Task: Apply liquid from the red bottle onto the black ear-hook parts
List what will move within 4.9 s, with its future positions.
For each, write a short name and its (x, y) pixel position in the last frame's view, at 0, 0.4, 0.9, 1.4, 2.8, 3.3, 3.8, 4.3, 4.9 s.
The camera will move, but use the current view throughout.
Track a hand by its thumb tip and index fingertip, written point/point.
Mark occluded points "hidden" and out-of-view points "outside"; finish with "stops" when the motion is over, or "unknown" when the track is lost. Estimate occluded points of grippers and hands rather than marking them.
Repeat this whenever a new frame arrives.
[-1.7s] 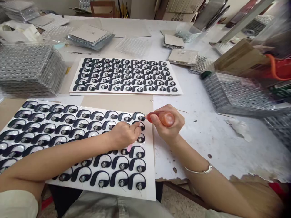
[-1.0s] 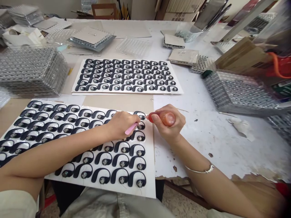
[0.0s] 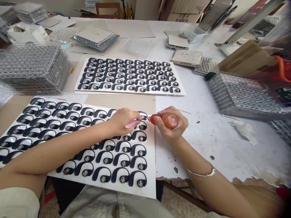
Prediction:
red squeeze bottle: (165, 121) (165, 117) (165, 116) (164, 117) (177, 108) (175, 118) (161, 126) (159, 127) (159, 127)
pink tweezers: (133, 123) (132, 122) (131, 120) (131, 118) (129, 125) (130, 152) (132, 156) stops
left hand: (138, 122)/(141, 122) (139, 122)/(141, 122) (139, 120)/(141, 122) (139, 120)/(141, 121) (137, 124)/(139, 124) (137, 138)/(138, 137) (138, 142)/(138, 139) stops
right hand: (154, 116)/(158, 115) (158, 112)/(160, 114) (159, 110)/(160, 114) (158, 111)/(159, 114) (194, 93)/(179, 103) (173, 112)/(171, 112) (150, 123)/(155, 121) (147, 125)/(153, 122) (147, 125)/(153, 122)

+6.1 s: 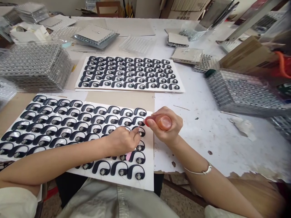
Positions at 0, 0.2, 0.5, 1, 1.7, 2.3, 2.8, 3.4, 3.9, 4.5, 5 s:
red squeeze bottle: (159, 122) (159, 122) (159, 122) (162, 122) (163, 135) (164, 138) (163, 137) (162, 138) (162, 118) (167, 120) (165, 120)
pink tweezers: (131, 150) (131, 150) (130, 151) (130, 150) (129, 133) (128, 132) (128, 132) (127, 132) (127, 128) (125, 127) (124, 127)
left hand: (135, 135)/(136, 135) (135, 136)/(136, 135) (135, 136)/(136, 136) (136, 135)/(135, 136) (132, 130)/(135, 130) (132, 129)/(136, 130) stops
right hand: (147, 119)/(154, 117) (147, 119)/(153, 117) (147, 120)/(153, 118) (150, 118)/(156, 118) (154, 132)/(163, 126) (155, 135)/(161, 128) (154, 134)/(160, 127) (153, 135)/(159, 129) (155, 114)/(158, 118) (159, 113)/(161, 117) (159, 114)/(159, 118)

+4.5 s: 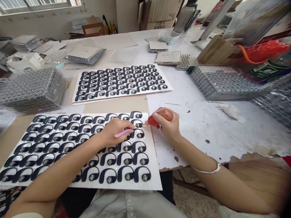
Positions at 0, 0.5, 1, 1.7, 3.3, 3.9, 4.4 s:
red squeeze bottle: (160, 118) (159, 119) (158, 120) (156, 124) (260, 119) (207, 144) (214, 138)
pink tweezers: (124, 132) (123, 132) (123, 131) (123, 131) (108, 122) (157, 127) (151, 129)
crumpled white tissue: (231, 112) (231, 112) (231, 112) (231, 112) (240, 114) (171, 133) (170, 133)
left hand: (132, 130)/(135, 131) (132, 131)/(135, 130) (131, 130)/(135, 130) (132, 130)/(135, 130) (119, 117)/(120, 133) (172, 130)/(170, 131) (179, 130)/(161, 129)
right hand: (152, 113)/(155, 117) (151, 114)/(153, 118) (150, 116)/(152, 118) (147, 124)/(149, 120) (290, 103)/(272, 115) (217, 129)/(202, 133) (234, 126)/(208, 131)

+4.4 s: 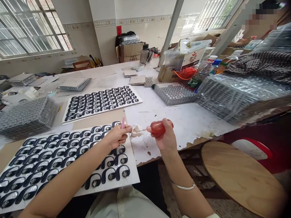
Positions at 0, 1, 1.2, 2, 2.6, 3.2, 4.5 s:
red squeeze bottle: (160, 128) (154, 126) (150, 127) (175, 114) (148, 105) (131, 121) (123, 130)
pink tweezers: (122, 130) (125, 112) (131, 113) (130, 100) (101, 120) (111, 155) (113, 161)
crumpled white tissue: (135, 131) (133, 116) (132, 116) (137, 110) (140, 117) stops
left hand: (137, 126)/(131, 130) (130, 114)/(132, 116) (130, 114)/(131, 115) (135, 105)/(133, 100) (108, 118)/(112, 119) (113, 151)/(119, 149) (115, 155)/(116, 150)
right hand: (164, 118)/(158, 125) (156, 123)/(152, 120) (149, 126)/(151, 122) (192, 112)/(172, 113) (148, 101)/(144, 102) (129, 116)/(129, 117) (117, 132)/(119, 128)

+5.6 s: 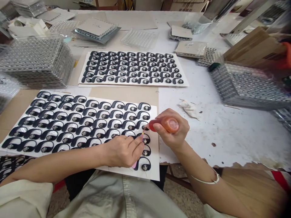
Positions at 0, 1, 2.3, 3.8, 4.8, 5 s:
red squeeze bottle: (164, 125) (166, 127) (170, 139) (171, 141) stops
pink tweezers: (137, 154) (137, 153) (137, 150) (136, 149) (136, 148) (133, 146)
left hand: (141, 148)/(144, 143) (140, 150)/(143, 143) (139, 148)/(143, 143) (138, 147)/(143, 142) (138, 145)/(144, 141) (136, 140)/(143, 140)
right hand: (152, 123)/(158, 121) (153, 124)/(161, 122) (158, 135)/(167, 129) (160, 137)/(168, 132) stops

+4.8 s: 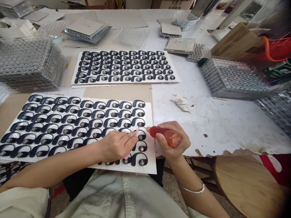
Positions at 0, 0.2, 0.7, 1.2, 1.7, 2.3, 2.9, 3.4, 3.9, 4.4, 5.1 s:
red squeeze bottle: (165, 136) (164, 135) (162, 135) (160, 136) (189, 130) (166, 143) (161, 146) (161, 148) (165, 150) stops
pink tweezers: (132, 144) (129, 142) (124, 131) (101, 93) (131, 166) (136, 167) (137, 157) (137, 156) stops
left hand: (134, 141)/(139, 137) (132, 137)/(138, 135) (130, 130)/(135, 125) (114, 92)/(114, 94) (131, 161)/(141, 157) (135, 168)/(140, 157) (137, 165)/(140, 158) (138, 165)/(139, 157) (137, 164)/(139, 158) (137, 165)/(139, 159) (135, 164)/(139, 157)
right hand: (155, 132)/(160, 127) (155, 132)/(160, 127) (151, 133)/(158, 127) (149, 134)/(156, 127) (201, 127)/(183, 122) (160, 144)/(160, 134) (151, 147)/(156, 135) (151, 150)/(156, 138) (156, 151)/(163, 140) (155, 151)/(162, 141) (156, 149)/(164, 139)

